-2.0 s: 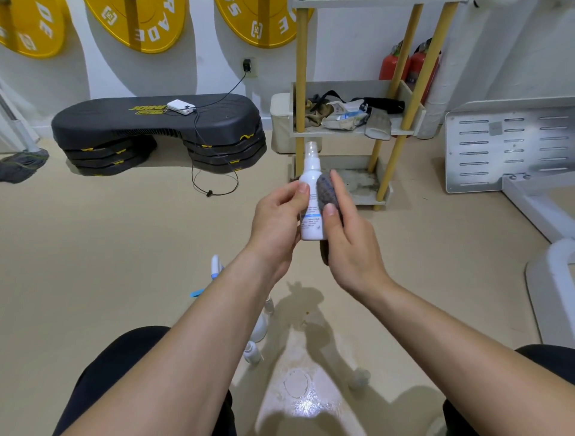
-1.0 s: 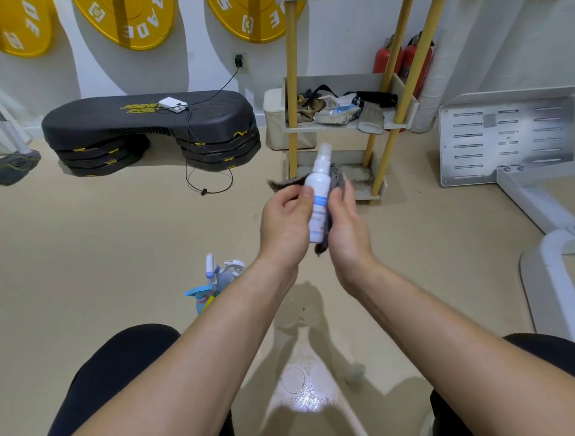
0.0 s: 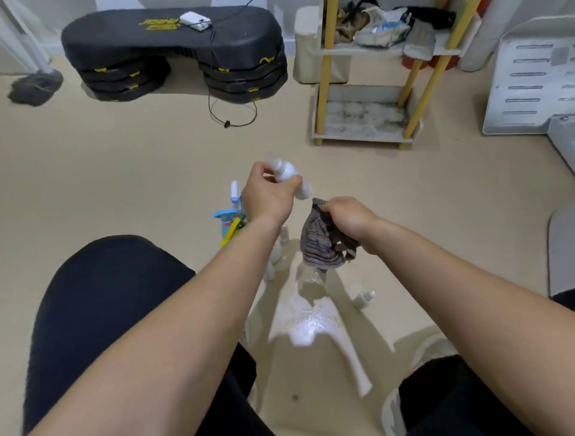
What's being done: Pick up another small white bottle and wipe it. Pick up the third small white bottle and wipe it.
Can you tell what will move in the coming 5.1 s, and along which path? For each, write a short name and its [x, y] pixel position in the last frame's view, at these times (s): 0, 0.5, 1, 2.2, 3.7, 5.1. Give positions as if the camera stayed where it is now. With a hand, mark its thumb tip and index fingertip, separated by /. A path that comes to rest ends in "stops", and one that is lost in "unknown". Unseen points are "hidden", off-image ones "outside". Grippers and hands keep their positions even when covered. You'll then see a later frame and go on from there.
gray striped cloth: [323, 237] [314, 292] [310, 272] [411, 281] [402, 137] [367, 106]
small white spray bottle: [289, 177] [287, 267] [285, 260] stops
small white spray bottle: [364, 299] [364, 299] [364, 299] [364, 299] [357, 114] [355, 106]
left hand: [302, 178]/[283, 175] [291, 265]/[284, 263] [290, 263]/[285, 256] [351, 301]/[353, 278] [344, 112]/[353, 102] [351, 106]/[361, 98]
right hand: [325, 210]/[324, 218] [306, 266]/[296, 256] [300, 257]/[286, 255] [417, 259]/[411, 264] [417, 110]/[407, 86] [362, 123]/[358, 86]

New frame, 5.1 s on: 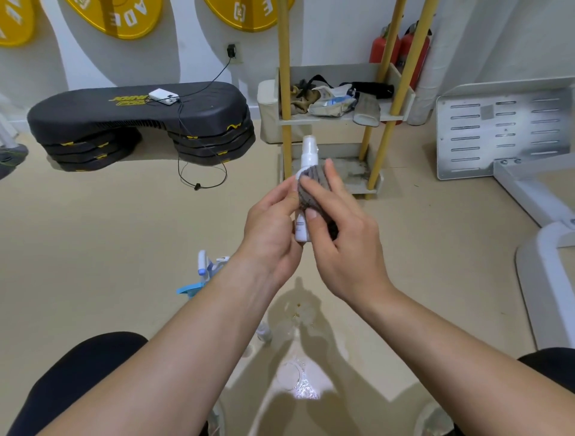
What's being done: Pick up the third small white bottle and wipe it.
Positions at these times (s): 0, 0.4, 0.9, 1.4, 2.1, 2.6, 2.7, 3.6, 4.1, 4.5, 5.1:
gray striped cloth: [316, 193] [307, 214] [339, 211] [336, 215] [335, 216] [330, 216] [333, 218] [337, 221] [366, 192] [364, 202] [324, 229]
small white spray bottle: [305, 191] [298, 184] [325, 201] [325, 195] [323, 196] [319, 197] [322, 198] [326, 205] [353, 227] [347, 235] [298, 182]
left hand: [302, 190]/[312, 179] [289, 181]/[305, 185] [314, 196]/[331, 191] [322, 198]/[320, 193] [324, 199]/[338, 205] [319, 200]/[339, 205] [316, 200]/[339, 209] [318, 200]/[344, 210] [342, 210]/[371, 235] [356, 226]/[351, 234] [311, 189]/[292, 178]
right hand: [313, 210]/[304, 175] [307, 231]/[296, 192] [346, 178]/[342, 153] [348, 181]/[339, 173] [346, 180]/[334, 175] [338, 190]/[336, 175] [344, 185]/[336, 178] [348, 176]/[339, 173] [384, 144]/[364, 168] [372, 158]/[364, 177] [333, 190]/[333, 185]

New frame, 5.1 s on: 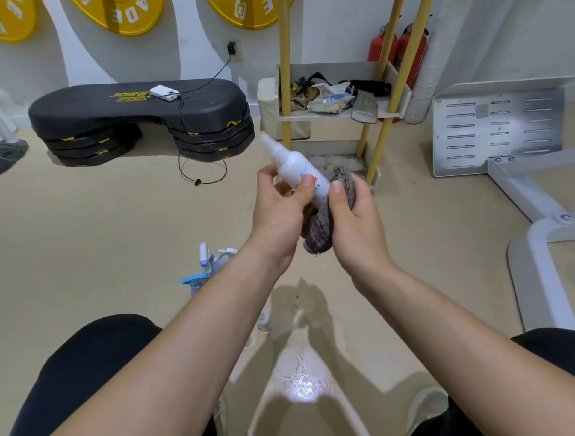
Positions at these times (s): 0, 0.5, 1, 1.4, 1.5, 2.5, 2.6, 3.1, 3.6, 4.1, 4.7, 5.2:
gray striped cloth: [323, 216] [339, 225] [338, 237] [335, 243] [337, 253] [327, 254] [326, 260] [337, 247] [303, 212] [314, 227] [326, 211] [331, 234]
small white spray bottle: [299, 171] [308, 186] [305, 190] [321, 191] [331, 194] [315, 199] [322, 197] [319, 190] [294, 182] [310, 180] [311, 191] [327, 194]
left hand: [311, 178]/[293, 168] [320, 189]/[299, 180] [318, 189]/[297, 185] [328, 200]/[319, 190] [342, 206]/[333, 195] [310, 188]/[320, 197] [315, 190]/[326, 195] [306, 181]/[321, 187] [289, 176]/[305, 182] [311, 188]/[324, 189] [304, 186]/[323, 191] [323, 191]/[324, 195]
right hand: [332, 178]/[331, 175] [346, 194]/[332, 201] [344, 197]/[331, 208] [350, 199]/[328, 212] [350, 198]/[328, 213] [350, 186]/[334, 212] [347, 198]/[331, 220] [350, 194]/[330, 210] [306, 212]/[309, 180] [320, 199]/[325, 167] [337, 192]/[330, 170] [341, 211]/[326, 204]

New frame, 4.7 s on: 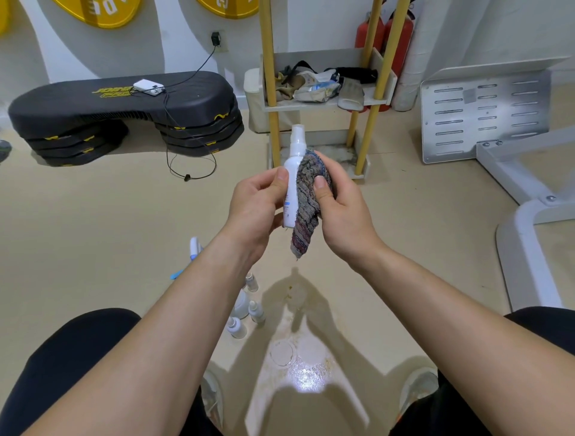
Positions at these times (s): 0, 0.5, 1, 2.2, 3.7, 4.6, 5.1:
gray striped cloth: [308, 198] [315, 221] [306, 200] [299, 264] [284, 305] [299, 288] [293, 289]
small white spray bottle: [256, 312] [256, 312] [256, 312] [256, 312] [253, 305] [302, 255] [294, 256]
small white spray bottle: [293, 178] [308, 181] [295, 178] [252, 247] [252, 320] [288, 274] [283, 277]
small white spray bottle: [235, 327] [235, 327] [235, 327] [235, 327] [231, 321] [262, 270] [262, 275]
left hand: [285, 173]/[304, 177] [304, 177]/[305, 181] [298, 187]/[308, 187] [254, 237]/[253, 239] [248, 312]/[238, 307] [269, 266]/[263, 275] [271, 270]/[257, 276]
right hand: [318, 178]/[311, 156] [324, 197]/[309, 191] [309, 181]/[311, 162] [289, 213]/[285, 236] [248, 324]/[251, 319] [287, 265]/[293, 267] [279, 268]/[285, 268]

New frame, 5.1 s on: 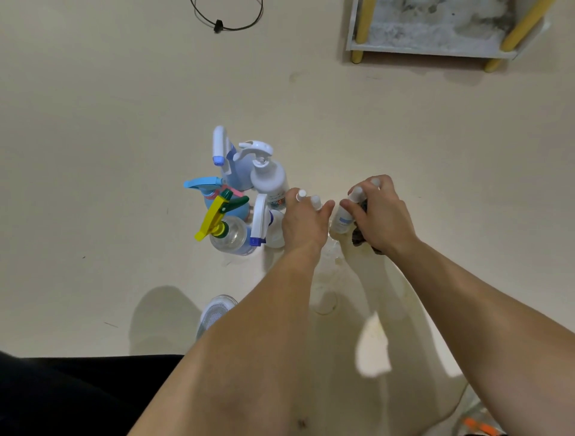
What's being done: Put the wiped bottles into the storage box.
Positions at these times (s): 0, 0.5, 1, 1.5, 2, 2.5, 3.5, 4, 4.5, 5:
gray striped cloth: [360, 234] [397, 197] [485, 71] hidden hidden hidden hidden hidden hidden [329, 207]
small white spray bottle: [374, 184] [426, 133] [540, 9] hidden hidden hidden hidden hidden hidden hidden
small white spray bottle: [347, 213] [379, 171] [460, 63] hidden hidden hidden hidden hidden hidden hidden
small white spray bottle: [315, 203] [350, 142] [420, 28] hidden hidden hidden hidden hidden hidden hidden
small slim clear bottle: [301, 195] [329, 129] [402, 5] hidden hidden hidden hidden hidden hidden hidden
left hand: [330, 198]/[306, 200] [372, 132]/[346, 154] outside/[431, 20] unknown
right hand: [345, 199]/[353, 199] [381, 144]/[393, 156] [489, 8]/[496, 26] unknown

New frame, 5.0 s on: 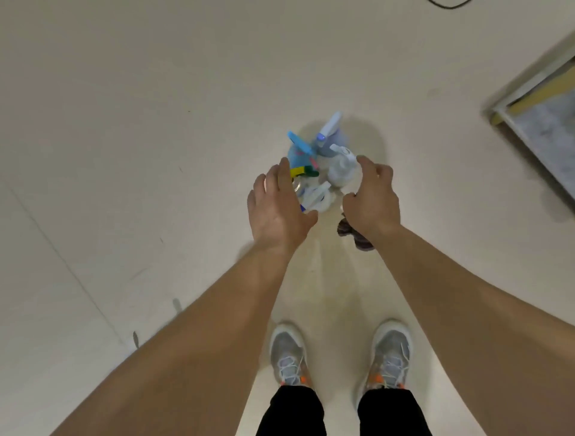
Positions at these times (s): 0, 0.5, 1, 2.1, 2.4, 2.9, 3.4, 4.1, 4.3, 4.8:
gray striped cloth: [354, 235] [348, 201] [353, 190] [342, 185] [345, 197] outside hidden hidden hidden hidden
clear spray bottle with yellow-green trigger: [301, 178] [317, 184] [286, 181] [283, 181] [282, 182] [379, 164] hidden hidden hidden hidden
white spray bottle with dark blue nozzle: [315, 197] [324, 194] [309, 197] [305, 183] [300, 179] [388, 189] hidden hidden hidden hidden
large white trigger spray bottle: [344, 170] [335, 168] [332, 183] [331, 196] [323, 205] [429, 264] hidden hidden hidden hidden
blue trigger spray bottle: [302, 155] [302, 155] [302, 155] [295, 147] [296, 144] [376, 123] hidden hidden hidden hidden
left hand: [314, 210]/[281, 162] [318, 198]/[306, 183] [306, 187]/[288, 175] [299, 183]/[299, 151] [297, 187]/[297, 150] [418, 207]/[408, 117] unknown
right hand: [355, 196]/[360, 159] [332, 167]/[328, 162] [317, 166]/[316, 136] [301, 179]/[296, 163] [301, 182]/[294, 160] [449, 206]/[406, 128] unknown

